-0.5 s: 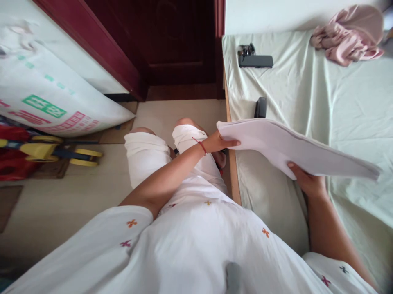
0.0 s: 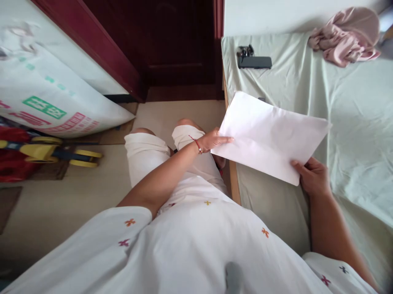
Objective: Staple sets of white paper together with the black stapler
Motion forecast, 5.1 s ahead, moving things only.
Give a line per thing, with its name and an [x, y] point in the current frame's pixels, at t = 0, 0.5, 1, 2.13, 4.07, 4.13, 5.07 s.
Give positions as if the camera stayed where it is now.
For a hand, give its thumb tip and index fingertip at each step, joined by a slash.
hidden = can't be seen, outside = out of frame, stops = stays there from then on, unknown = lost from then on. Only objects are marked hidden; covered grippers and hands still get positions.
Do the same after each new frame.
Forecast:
stack of white paper: [269, 136] [259, 164] [263, 170] [279, 158] [282, 170] [282, 173] [283, 174]
left hand: [236, 141]/[235, 140] [235, 156]/[230, 156] [240, 153]/[236, 152] [244, 123]/[255, 112] [245, 120]/[245, 114] [245, 122]/[246, 121] [257, 150]/[249, 150]
right hand: [291, 162]/[293, 159] [289, 164]/[296, 151] [288, 165]/[287, 166] [301, 162]/[301, 166] [303, 173]/[301, 175] [303, 174]/[301, 175] [297, 173]/[294, 169]

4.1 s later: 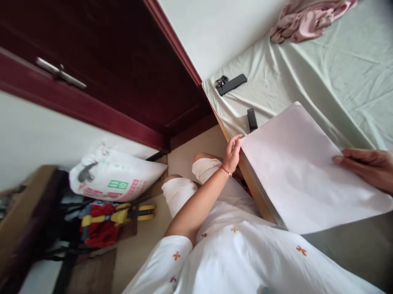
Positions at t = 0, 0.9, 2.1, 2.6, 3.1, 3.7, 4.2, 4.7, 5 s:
stack of white paper: [304, 171] [306, 171] [303, 160] [302, 158] [305, 159] [306, 159] [302, 159] [300, 157] [298, 157]
left hand: [239, 138]/[243, 136] [261, 159]/[257, 161] [257, 160]/[245, 152] [256, 160]/[250, 152] [257, 161]/[253, 157] [257, 158]/[254, 157] [260, 159]/[254, 160] [253, 155]/[248, 158] [256, 157]/[246, 152]
right hand: [331, 164]/[334, 163] [322, 164]/[320, 159] [330, 156]/[325, 155] [331, 154]/[327, 155] [331, 155]/[331, 157] [332, 155]/[329, 154] [328, 156]/[332, 157] unknown

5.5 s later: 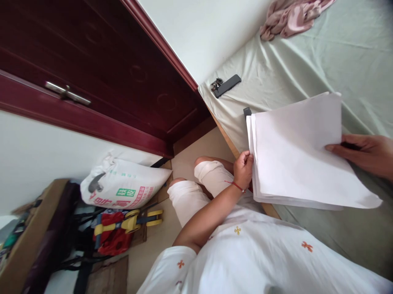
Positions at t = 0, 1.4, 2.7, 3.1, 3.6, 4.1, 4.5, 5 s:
left hand: [253, 153]/[255, 153] [252, 154]/[256, 158] [251, 154]/[254, 158] [252, 155]/[255, 160] stops
right hand: [326, 149]/[322, 146] [324, 149]/[328, 147] [325, 149]/[328, 152] [324, 150]/[326, 152] [327, 145]/[330, 144] [326, 151]/[328, 149] [326, 151]/[324, 148] [324, 149]/[324, 147]

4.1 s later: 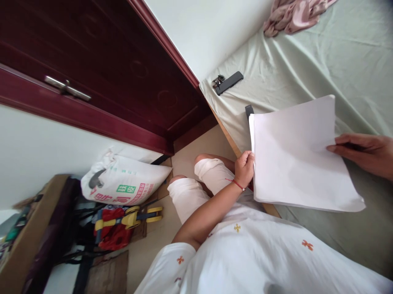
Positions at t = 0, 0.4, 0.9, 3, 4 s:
stack of white paper: [297, 155] [297, 157] [297, 157] [285, 138] [296, 141]
left hand: [254, 152]/[255, 160] [255, 153]/[256, 161] [254, 152]/[256, 160] [261, 155]/[261, 159] [239, 148]/[237, 140]

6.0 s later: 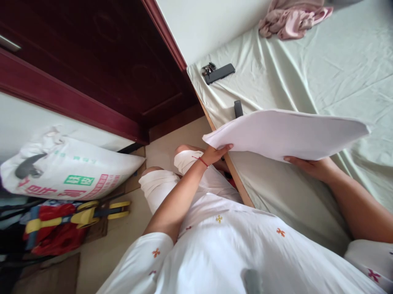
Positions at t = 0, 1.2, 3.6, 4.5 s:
stack of white paper: [286, 135] [234, 149] [264, 158] [273, 155]
left hand: [234, 146]/[231, 141] [205, 155]/[207, 157] [226, 132]/[222, 136] [232, 116]/[240, 112]
right hand: [285, 159]/[289, 151] [290, 147]/[295, 132] [270, 131]/[275, 141] [284, 130]/[286, 133]

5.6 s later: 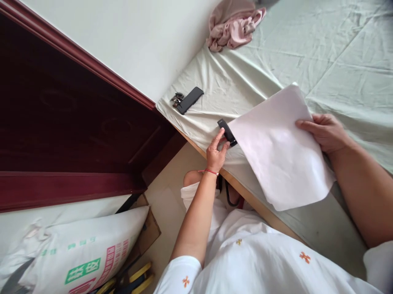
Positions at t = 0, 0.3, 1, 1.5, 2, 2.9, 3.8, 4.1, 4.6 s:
stack of white paper: [282, 149] [288, 144] [269, 165] [271, 166] [273, 166] stops
left hand: [229, 142]/[225, 130] [222, 140]/[218, 133] [239, 158]/[238, 161] [230, 158]/[231, 163] [228, 158]/[230, 162] [229, 158]/[231, 162] [229, 159]/[233, 163] stops
right hand: [294, 124]/[295, 125] [301, 120]/[301, 119] [288, 149]/[289, 141] [288, 148]/[289, 144] [290, 147]/[290, 142] [295, 145]/[294, 138] stops

